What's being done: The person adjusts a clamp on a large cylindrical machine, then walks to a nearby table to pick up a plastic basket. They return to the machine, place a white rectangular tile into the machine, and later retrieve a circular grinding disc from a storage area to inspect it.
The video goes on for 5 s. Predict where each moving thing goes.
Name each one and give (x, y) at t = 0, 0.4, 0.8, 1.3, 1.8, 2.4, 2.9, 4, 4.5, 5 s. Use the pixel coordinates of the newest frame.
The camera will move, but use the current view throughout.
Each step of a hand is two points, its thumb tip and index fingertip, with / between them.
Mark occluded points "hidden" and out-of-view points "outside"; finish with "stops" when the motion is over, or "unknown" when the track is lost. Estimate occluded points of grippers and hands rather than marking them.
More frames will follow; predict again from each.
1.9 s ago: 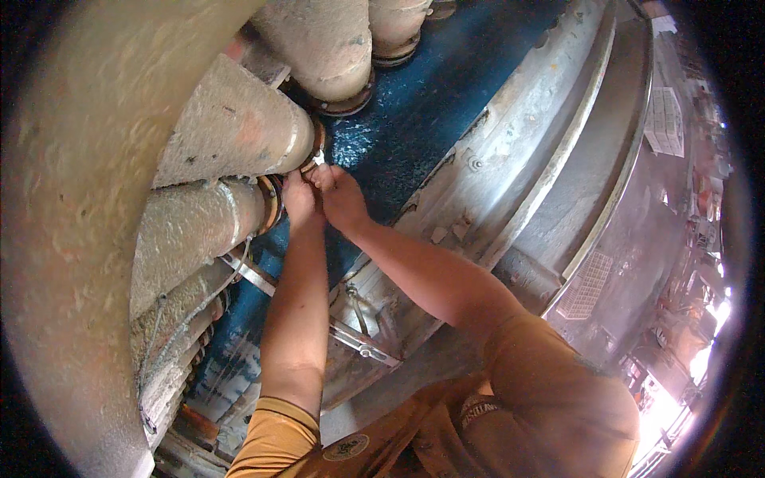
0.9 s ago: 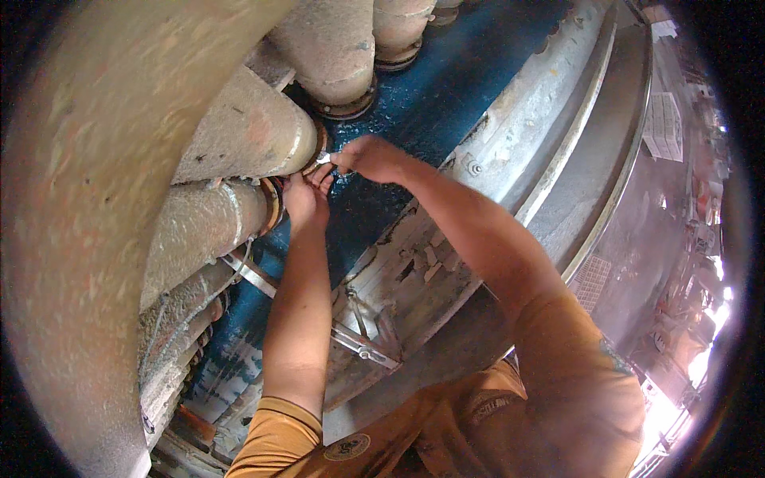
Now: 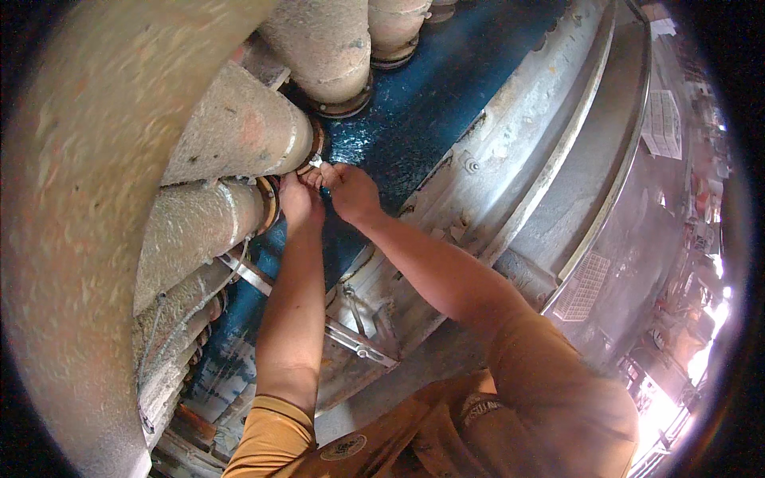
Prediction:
small metal wrench: (319, 164) (317, 164) (559, 162) (589, 174) (587, 171) (583, 168) (580, 163) (560, 261) (581, 248) (593, 240)
left hand: (293, 163)/(301, 153) (292, 162)/(303, 158) (286, 161)/(299, 150) (339, 200)/(328, 197) (375, 279)/(365, 268) (364, 413)/(360, 410) (343, 398)/(338, 397) (352, 378)/(344, 370) (318, 365)/(311, 362) (543, 223)/(534, 219)
right hand: (323, 167)/(329, 179) (320, 169)/(315, 182) (566, 160)/(563, 160) (596, 189)/(590, 184) (601, 184)/(594, 188) (584, 180)/(583, 183) (576, 173)/(579, 173) (564, 269)/(559, 274) (556, 307)/(553, 312) (598, 248)/(596, 243)

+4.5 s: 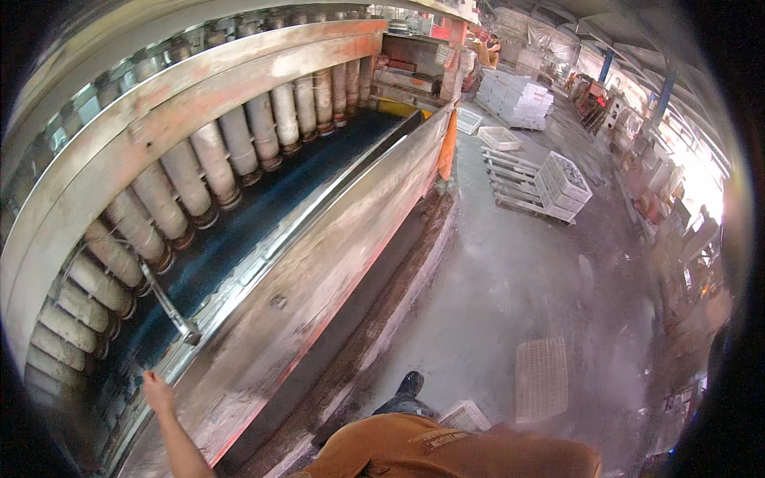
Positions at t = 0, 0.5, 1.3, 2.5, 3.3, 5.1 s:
small metal wrench: (455, 316) (496, 314) hidden hidden hidden hidden
left hand: (154, 371)/(152, 370) (284, 244)/(278, 245) (403, 120)/(399, 120) (379, 134)/(377, 138) (490, 389)/(490, 390) outside
right hand: (476, 397)/(477, 405) (505, 318)/(503, 316) (542, 244)/(539, 246) (397, 126)/(394, 128) (408, 122)/(410, 119) outside

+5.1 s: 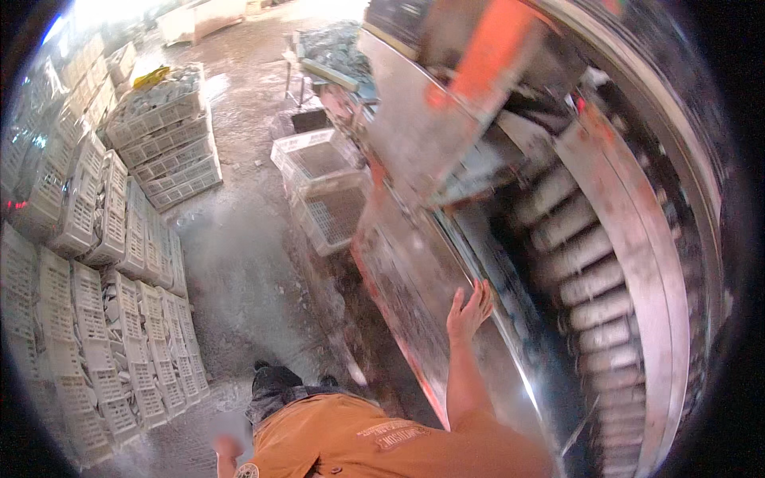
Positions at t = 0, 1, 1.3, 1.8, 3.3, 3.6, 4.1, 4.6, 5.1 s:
left hand: (233, 437)/(232, 440) (186, 117)/(186, 121) (193, 66)/(191, 70) (220, 41)/(218, 43) (305, 76)/(301, 76) (356, 98)/(355, 97) (368, 108)/(366, 106) stops
right hand: (460, 292)/(476, 282) (311, 187)/(316, 194) (252, 79)/(255, 80) (279, 148)/(282, 156) (256, 206)/(255, 212) (272, 186)/(273, 195) (403, 142)/(413, 146) (456, 169)/(466, 174) (463, 172)/(464, 179)

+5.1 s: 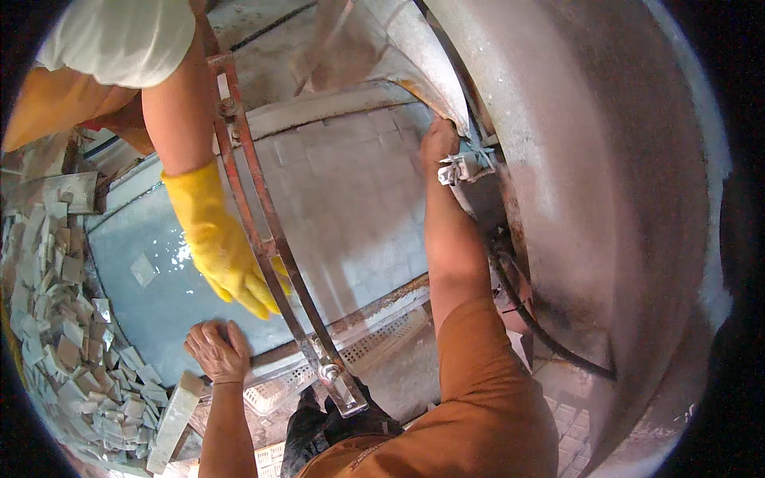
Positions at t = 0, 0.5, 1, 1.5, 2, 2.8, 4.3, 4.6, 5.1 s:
small square grey tile: hidden (422, 130) (390, 152) (390, 152) (390, 152) (390, 152) (390, 152) (390, 152) (428, 127)
right hand: (436, 116)/(438, 116) (437, 129)/(431, 135) (419, 112)/(435, 111) (416, 112)/(435, 102) (416, 115)/(439, 101) (421, 116)/(440, 107) (399, 222)/(398, 226) (396, 176)/(405, 161) (413, 121)/(428, 118)

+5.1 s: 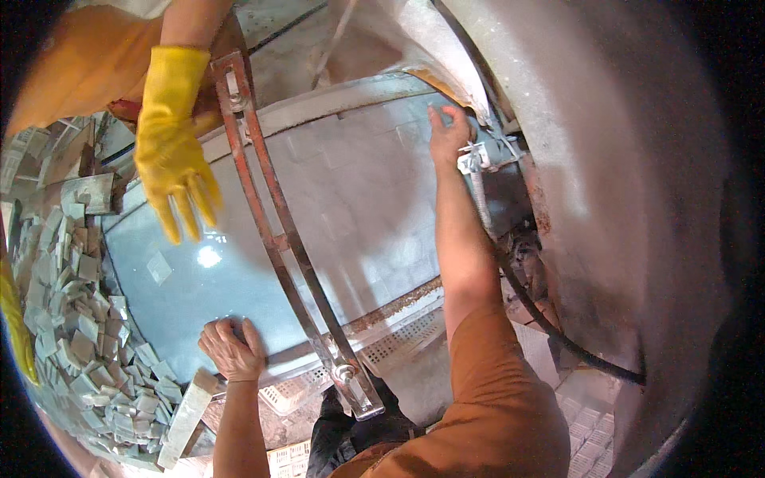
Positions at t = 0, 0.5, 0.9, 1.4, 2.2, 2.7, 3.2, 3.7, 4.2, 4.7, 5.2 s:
left hand: (244, 324)/(230, 324) (245, 325)/(232, 326) (242, 314)/(227, 316) (309, 381)/(302, 373) (518, 329)/(504, 330) (644, 225)/(640, 225) (645, 168)/(639, 167) (654, 152)/(651, 151) (647, 137)/(644, 133) (657, 160)/(655, 160) (646, 124)/(644, 125)
right hand: (426, 111)/(441, 106) (420, 122)/(437, 116) (405, 380)/(412, 367) (444, 442)/(443, 442) (554, 386)/(553, 383) (574, 350)/(571, 351) (637, 291)/(635, 289) (614, 274)/(612, 276) (650, 221)/(649, 221) (635, 226)/(634, 227) (652, 170)/(651, 171)

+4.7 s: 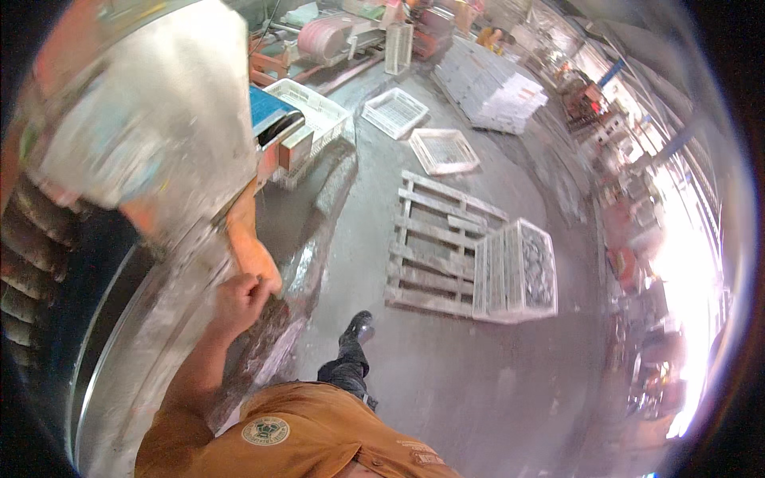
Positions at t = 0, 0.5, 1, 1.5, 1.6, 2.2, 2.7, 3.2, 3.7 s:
large white rectangular tile: hidden (175, 42) (175, 42) (175, 42) (175, 42) (170, 38) (228, 14) (331, 111) (323, 357)
left hand: (263, 279)/(249, 291) (269, 109)/(266, 122) (201, 124)/(186, 130) (200, 131)/(192, 138) (202, 130)/(193, 136) (203, 129)/(195, 134) (198, 120)/(189, 130) (344, 163)/(345, 175) (357, 348)/(348, 344)
right hand: (388, 442)/(384, 445) (448, 180)/(445, 185) (382, 171)/(385, 177) (221, 56)/(219, 54) (203, 52)/(201, 44) (189, 44)/(179, 37) (257, 12)/(252, 14) (359, 83)/(349, 82) (318, 264)/(318, 278)

